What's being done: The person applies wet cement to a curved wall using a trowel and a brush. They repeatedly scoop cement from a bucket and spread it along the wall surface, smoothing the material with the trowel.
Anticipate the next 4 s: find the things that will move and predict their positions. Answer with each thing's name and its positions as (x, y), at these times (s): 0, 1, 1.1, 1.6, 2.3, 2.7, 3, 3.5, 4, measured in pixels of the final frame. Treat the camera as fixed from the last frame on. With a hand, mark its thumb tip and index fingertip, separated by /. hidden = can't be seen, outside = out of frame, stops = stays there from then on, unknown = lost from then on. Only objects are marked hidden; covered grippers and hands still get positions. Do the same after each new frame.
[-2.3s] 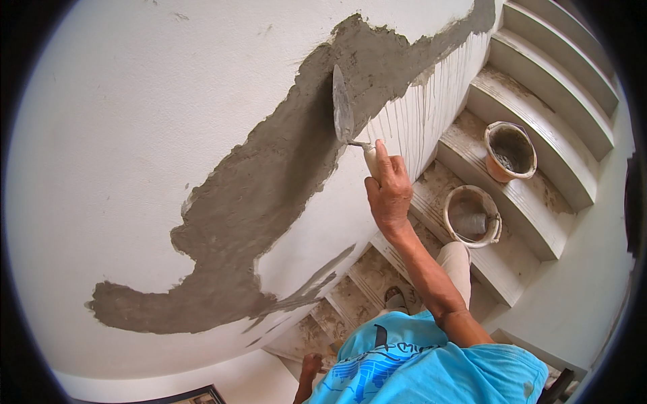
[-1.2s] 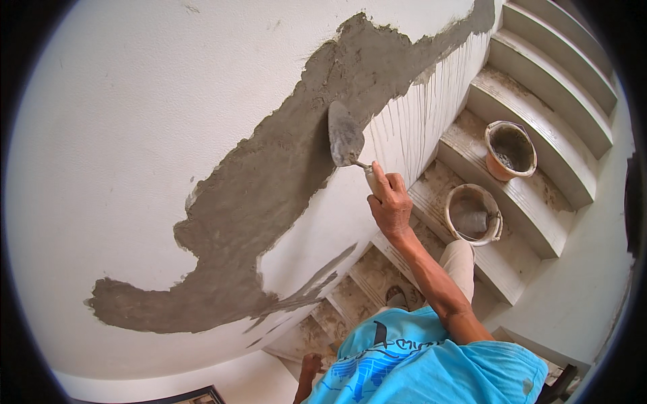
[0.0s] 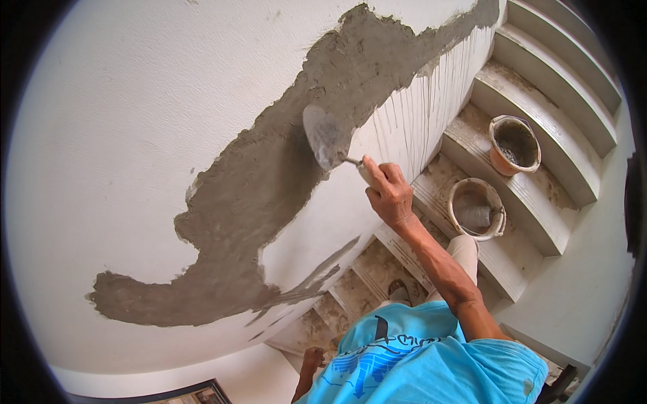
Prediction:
metal trowel with wooden handle: (331, 147) (351, 129) (347, 124) (365, 97) (350, 97) (357, 112) (353, 139) (346, 128) (363, 111)
right hand: (375, 184)/(363, 158) (390, 168)/(379, 142) (389, 165)/(377, 139) (394, 153)/(393, 118) (386, 148)/(379, 114) (384, 164)/(382, 132) (378, 183)/(373, 154) (379, 174)/(372, 144) (406, 140)/(390, 119)

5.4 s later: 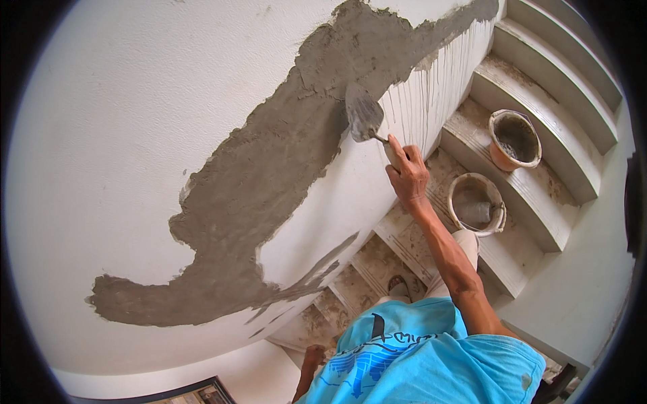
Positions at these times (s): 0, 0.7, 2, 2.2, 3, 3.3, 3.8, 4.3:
metal trowel with wooden handle: (368, 123) (356, 126) (342, 127) (335, 126) (334, 121) (329, 153) (343, 188) (480, 186)
paintbrush with wooden handle: hidden hidden hidden hidden hidden hidden (328, 325) (360, 271)
left hand: (325, 348)/(326, 348) (324, 343)/(325, 345) (327, 346)/(329, 348) (327, 344)/(328, 345) (325, 343)/(326, 345) (325, 345)/(326, 345) (313, 334)/(316, 335) (336, 284)/(340, 284)
right hand: (396, 166)/(390, 138) (387, 165)/(378, 137) (376, 169)/(368, 139) (371, 166)/(359, 139) (377, 167)/(363, 136) (376, 188)/(359, 161) (385, 216)/(371, 192) (485, 216)/(482, 199)

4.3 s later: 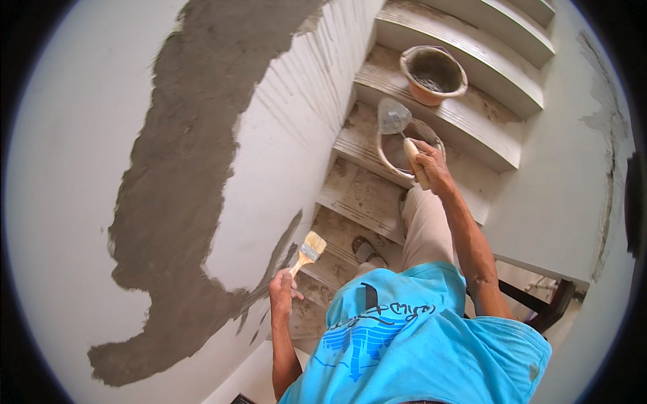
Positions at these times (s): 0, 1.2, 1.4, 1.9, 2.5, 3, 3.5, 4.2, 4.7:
metal trowel with wooden handle: (400, 129) (441, 147) (441, 154) (448, 158) (451, 154) (438, 142) (407, 136) (276, 37) (264, 66)
paintbrush with wooden handle: (308, 251) (392, 141) (397, 140) (402, 137) (395, 128) (343, 52) (203, 15) (239, 245) (266, 314)
left hand: (289, 272)/(295, 271) (381, 147)/(380, 147) (389, 141)/(389, 141) (393, 141)/(393, 138) (387, 136)/(385, 137) (327, 63)/(327, 66) (180, 43)/(182, 30) (228, 282)/(224, 268) (260, 323)/(260, 325)
right hand: (415, 157)/(407, 142) (427, 180)/(430, 165) (428, 187)/(432, 171) (434, 188)/(439, 175) (438, 185)/(439, 178) (427, 173)/(427, 168) (409, 174)/(408, 159) (309, 74)/(311, 61) (301, 94)/(301, 90)

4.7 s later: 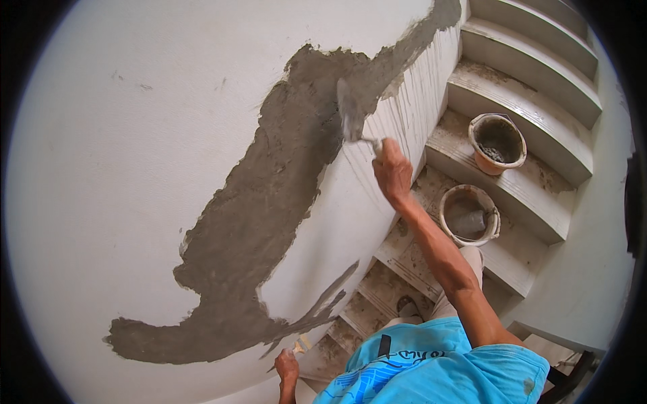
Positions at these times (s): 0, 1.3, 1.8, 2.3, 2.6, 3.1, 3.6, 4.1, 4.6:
metal trowel with wooden handle: (354, 121) (392, 199) (372, 165) (323, 175) (345, 131) (343, 108) (338, 101) (328, 95) (317, 98)
paintbrush with wooden handle: (300, 345) (339, 118) (294, 84) (238, 206) (286, 299) (294, 350) (300, 354) (307, 357) (312, 361)
left hand: (291, 352)/(290, 354) (320, 114)/(316, 114) (263, 98)/(265, 94) (205, 269)/(204, 248) (264, 325)/(267, 318) (282, 355)/(282, 357) (289, 359)/(289, 360) (295, 361)/(296, 362) (299, 365)/(301, 367)
right hand: (383, 154)/(384, 150) (402, 233)/(408, 225) (385, 204)/(391, 196) (356, 203)/(359, 196) (368, 171)/(370, 163) (369, 148)/(371, 144) (365, 143)/(368, 138) (364, 135)/(369, 130) (362, 137)/(363, 134)

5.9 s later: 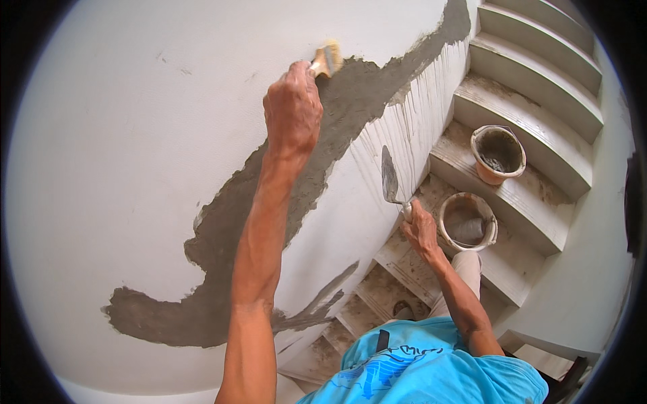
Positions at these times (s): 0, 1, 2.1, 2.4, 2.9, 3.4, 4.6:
metal trowel with wooden handle: (392, 184) (331, 120) (384, 99) (371, 102) (349, 116) (364, 114) (409, 97)
paintbrush with wooden handle: (323, 62) (293, 342) (310, 370) (311, 375) (313, 358) (314, 374) (394, 67)
left hand: (308, 68)/(308, 65) (280, 346)/(280, 347) (301, 377)/(302, 378) (302, 378)/(303, 381) (300, 360)/(302, 362) (304, 370)/(307, 372) (384, 72)/(381, 74)
right hand: (407, 221)/(414, 213) (368, 156)/(369, 150) (393, 138)/(399, 134) (389, 142)/(392, 136) (382, 146)/(386, 143) (391, 147)/(395, 141) (415, 129)/(421, 124)

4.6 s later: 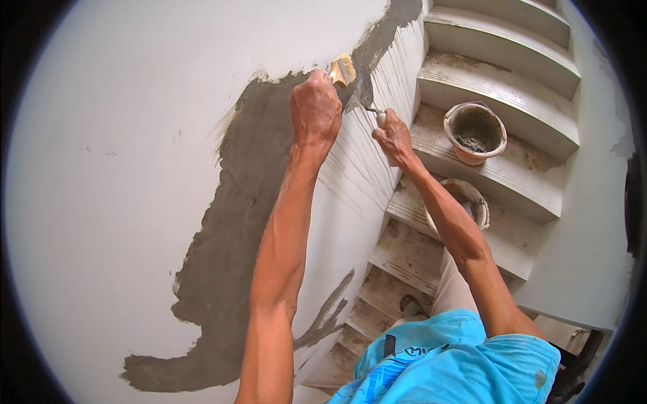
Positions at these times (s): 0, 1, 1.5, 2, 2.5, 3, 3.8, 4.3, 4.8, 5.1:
metal trowel with wooden handle: (367, 97) (344, 98) (339, 103) (460, 197) (492, 229) (491, 228) (421, 189) (337, 137) (326, 168) (325, 153)
paintbrush with wooden handle: (340, 72) (302, 192) (321, 332) (366, 272) (450, 198) (453, 204) (381, 164) (322, 114) (272, 190) (305, 287)
left hand: (329, 81)/(327, 83) (284, 227)/(283, 211) (310, 339)/(311, 340) (351, 283)/(354, 284) (441, 207)/(442, 203) (447, 209)/(447, 207) (364, 191)/(365, 188) (311, 126)/(308, 131) (250, 238)/(247, 220) (290, 309)/(290, 301)
right hand: (380, 130)/(386, 123) (363, 137)/(367, 130) (362, 143)/(365, 134) (440, 229)/(444, 218) (471, 250)/(476, 243) (473, 253)/(476, 244) (422, 217)/(426, 204) (351, 170)/(357, 161) (346, 199)/(350, 188) (345, 188)/(347, 178)

